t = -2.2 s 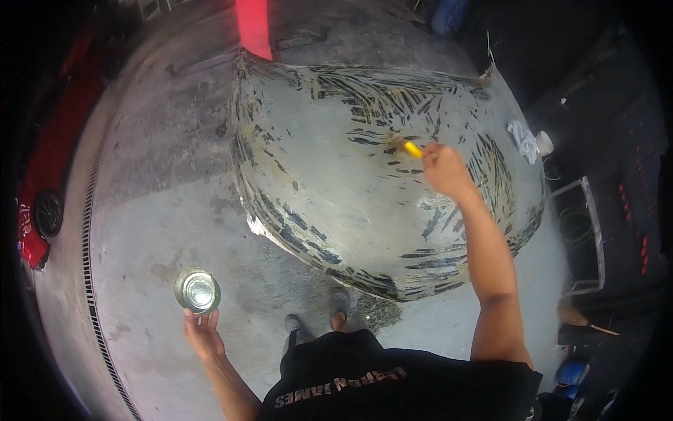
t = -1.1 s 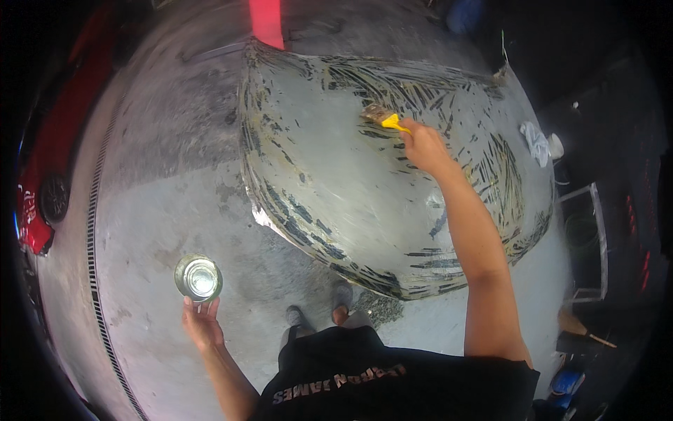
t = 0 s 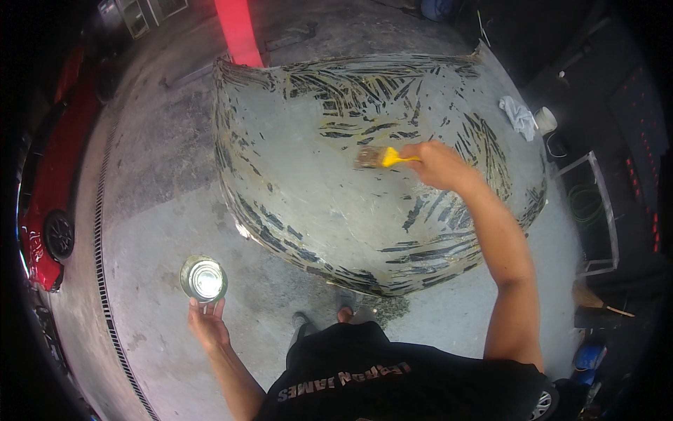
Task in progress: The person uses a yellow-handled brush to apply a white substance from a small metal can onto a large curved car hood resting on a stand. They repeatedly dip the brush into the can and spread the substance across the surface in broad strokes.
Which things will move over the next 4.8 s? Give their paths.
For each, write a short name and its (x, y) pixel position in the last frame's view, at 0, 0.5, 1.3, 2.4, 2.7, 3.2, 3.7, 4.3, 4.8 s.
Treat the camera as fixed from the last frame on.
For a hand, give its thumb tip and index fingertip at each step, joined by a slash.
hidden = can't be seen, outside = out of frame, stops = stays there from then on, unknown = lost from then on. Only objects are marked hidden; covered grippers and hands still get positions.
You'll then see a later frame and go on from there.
yellow-handled paintbrush: (389, 157) (425, 124) (409, 115) (380, 215) (377, 199) (395, 213) (375, 225) (444, 174) (433, 81)
small green metal can: (204, 279) (200, 287) (209, 249) (341, 191) (339, 185) (338, 181) (351, 198) (274, 151) (170, 285)
left hand: (189, 299)/(197, 290) (186, 308)/(194, 299) (190, 273)/(197, 258) (313, 200)/(319, 174) (312, 198)/(326, 172) (316, 209)/(310, 160) (329, 222)/(328, 178) (255, 174)/(251, 157) (163, 310)/(165, 300)
right hand: (417, 164)/(407, 152) (437, 141)/(436, 133) (422, 128)/(420, 117) (413, 240)/(398, 220) (398, 230)/(399, 221) (431, 254)/(423, 234) (397, 231)/(391, 239) (466, 194)/(453, 194) (441, 89)/(443, 84)

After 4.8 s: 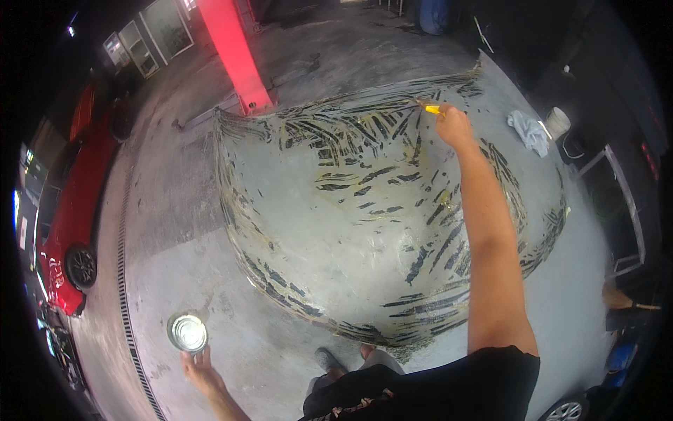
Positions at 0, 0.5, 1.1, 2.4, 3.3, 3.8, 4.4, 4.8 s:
yellow-handled paintbrush: (431, 108) (438, 102) (444, 96) (398, 174) (476, 204) (475, 210) (393, 151) (331, 151)
small green metal can: (187, 332) (198, 367) outside (160, 355) (127, 269) (140, 230) (155, 159) (206, 91)
left hand: (181, 354)/(183, 344) (195, 384)/(199, 378) outside (157, 363)/(163, 359) (133, 261)/(136, 260) (149, 217)/(152, 219) (147, 159)/(152, 162) (194, 89)/(201, 92)
right hand: (441, 116)/(442, 110) (450, 108)/(449, 102) (449, 103)/(451, 99) (422, 183)/(425, 179) (473, 218)/(482, 217) (471, 210)/(482, 220) (388, 162)/(391, 168) (319, 158)/(319, 165)

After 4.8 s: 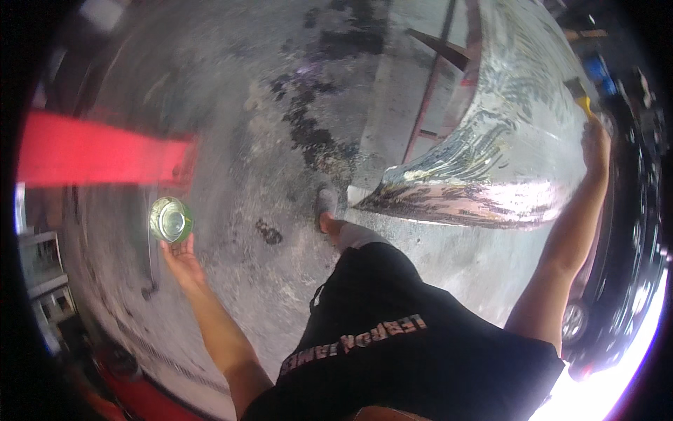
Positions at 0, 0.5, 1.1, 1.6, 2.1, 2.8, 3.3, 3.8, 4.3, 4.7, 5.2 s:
yellow-handled paintbrush: (583, 102) (510, 156) (416, 234) (528, 99) (514, 13) outside outside outside outside (532, 4) (557, 38)
small green metal can: (170, 220) (192, 113) (207, 54) outside outside outside outside outside outside outside outside
left hand: (160, 245)/(165, 233) (171, 119)/(183, 118) (188, 55)/(202, 58) outside outside outside outside outside outside outside outside
right hand: (592, 113)/(588, 116) (521, 184)/(523, 177) (403, 271)/(421, 260) (527, 120)/(529, 122) (514, 20)/(517, 24) outside outside outside outside (534, 6)/(530, 9) (556, 40)/(559, 46)

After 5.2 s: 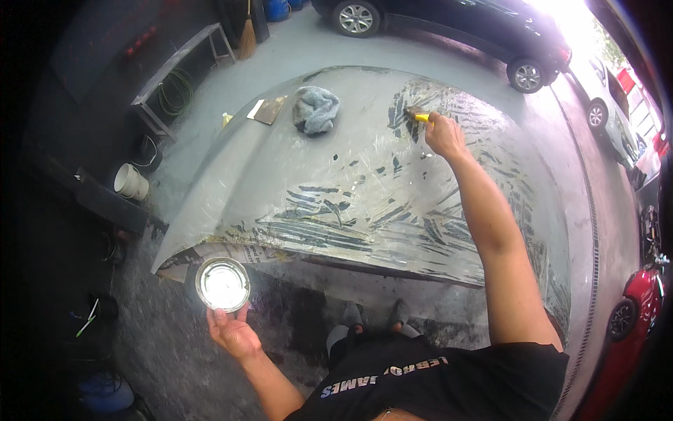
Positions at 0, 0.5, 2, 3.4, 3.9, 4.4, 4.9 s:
yellow-handled paintbrush: (420, 117) (427, 138) (407, 187) (380, 163) (376, 175) (360, 198) (433, 164)
small green metal can: (223, 284) (216, 280) (215, 268) (219, 266) (218, 264) (220, 261) (214, 250)
left hand: (216, 309)/(212, 294) (208, 305)/(207, 291) (206, 291)/(205, 276) (208, 289)/(208, 272) (208, 287)/(207, 270) (210, 284)/(208, 266) (200, 273)/(204, 257)
right hand: (431, 125)/(430, 119) (435, 154)/(439, 151) (417, 205)/(420, 196) (397, 162)/(400, 168) (393, 187)/(392, 181) (381, 219)/(379, 210) (425, 194)/(428, 184)

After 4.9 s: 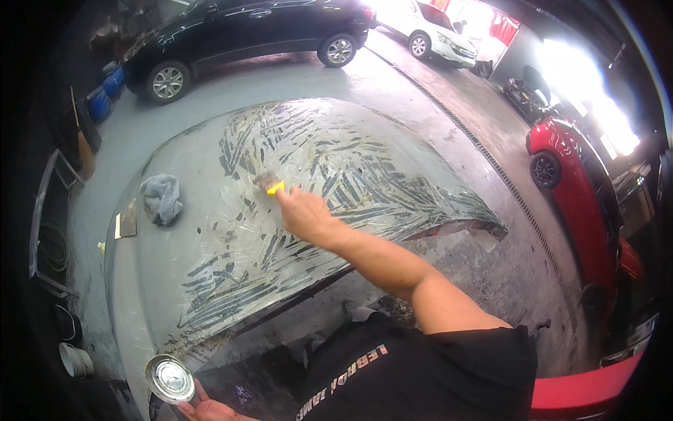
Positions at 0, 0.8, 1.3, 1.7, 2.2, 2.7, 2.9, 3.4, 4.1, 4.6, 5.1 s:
yellow-handled paintbrush: (274, 187) (281, 208) (292, 198) (265, 211) (274, 183) (297, 147) (293, 177) (280, 167) (282, 142) (307, 146) (264, 230)
small green metal can: (170, 379) (183, 396) (184, 389) (172, 390) (174, 369) (185, 389) (190, 396) (197, 395) (196, 387) (194, 313) (241, 233)
left hand: (178, 406)/(169, 390) (194, 420)/(179, 405) outside/(184, 405) (186, 415)/(179, 398) (184, 404)/(183, 387) (196, 417)/(180, 400) outside/(186, 406) (209, 420)/(191, 407) (212, 415)/(193, 401) (198, 347)/(180, 327) (245, 263)/(218, 242)
right hand: (284, 216)/(282, 206) (293, 211)/(296, 208) (309, 207)/(304, 201) (283, 220)/(279, 212) (294, 201)/(290, 188) (308, 153)/(307, 147) (304, 187)/(303, 182) (296, 170)/(288, 167) (295, 139)/(295, 145) (330, 144)/(323, 146) (303, 244)/(287, 234)

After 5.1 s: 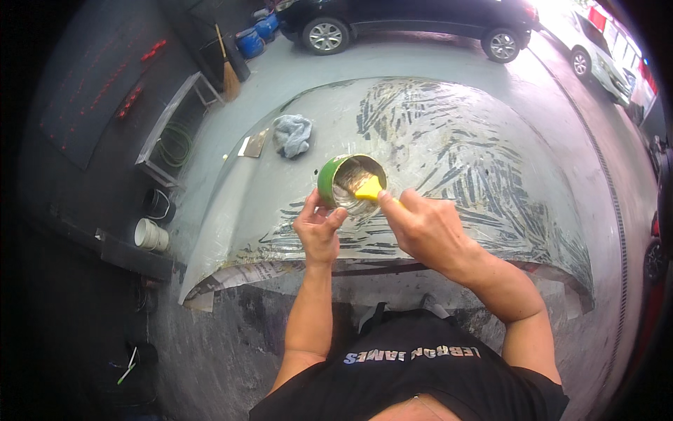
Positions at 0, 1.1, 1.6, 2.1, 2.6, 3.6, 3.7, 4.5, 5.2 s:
yellow-handled paintbrush: (368, 188) (406, 202) (419, 186) (421, 192) (398, 191) (410, 201) (411, 200) (457, 154) (423, 139)
small green metal can: (351, 184) (387, 181) (395, 170) (391, 187) (376, 189) (381, 177) (383, 176) (316, 148) (275, 235)
left hand: (342, 210)/(329, 185) (379, 203)/(367, 169) (394, 196)/(376, 167) (382, 204)/(375, 175) (364, 193)/(366, 176) (378, 198)/(364, 163) (378, 198)/(365, 163) (304, 159)/(300, 151) (267, 256)/(254, 243)
right hand: (398, 216)/(387, 200) (426, 202)/(421, 208) (430, 208)/(431, 198) (436, 217)/(432, 204) (428, 215)/(415, 201) (432, 208)/(434, 207) (432, 207)/(433, 207) (477, 165)/(469, 170) (437, 156)/(436, 149)

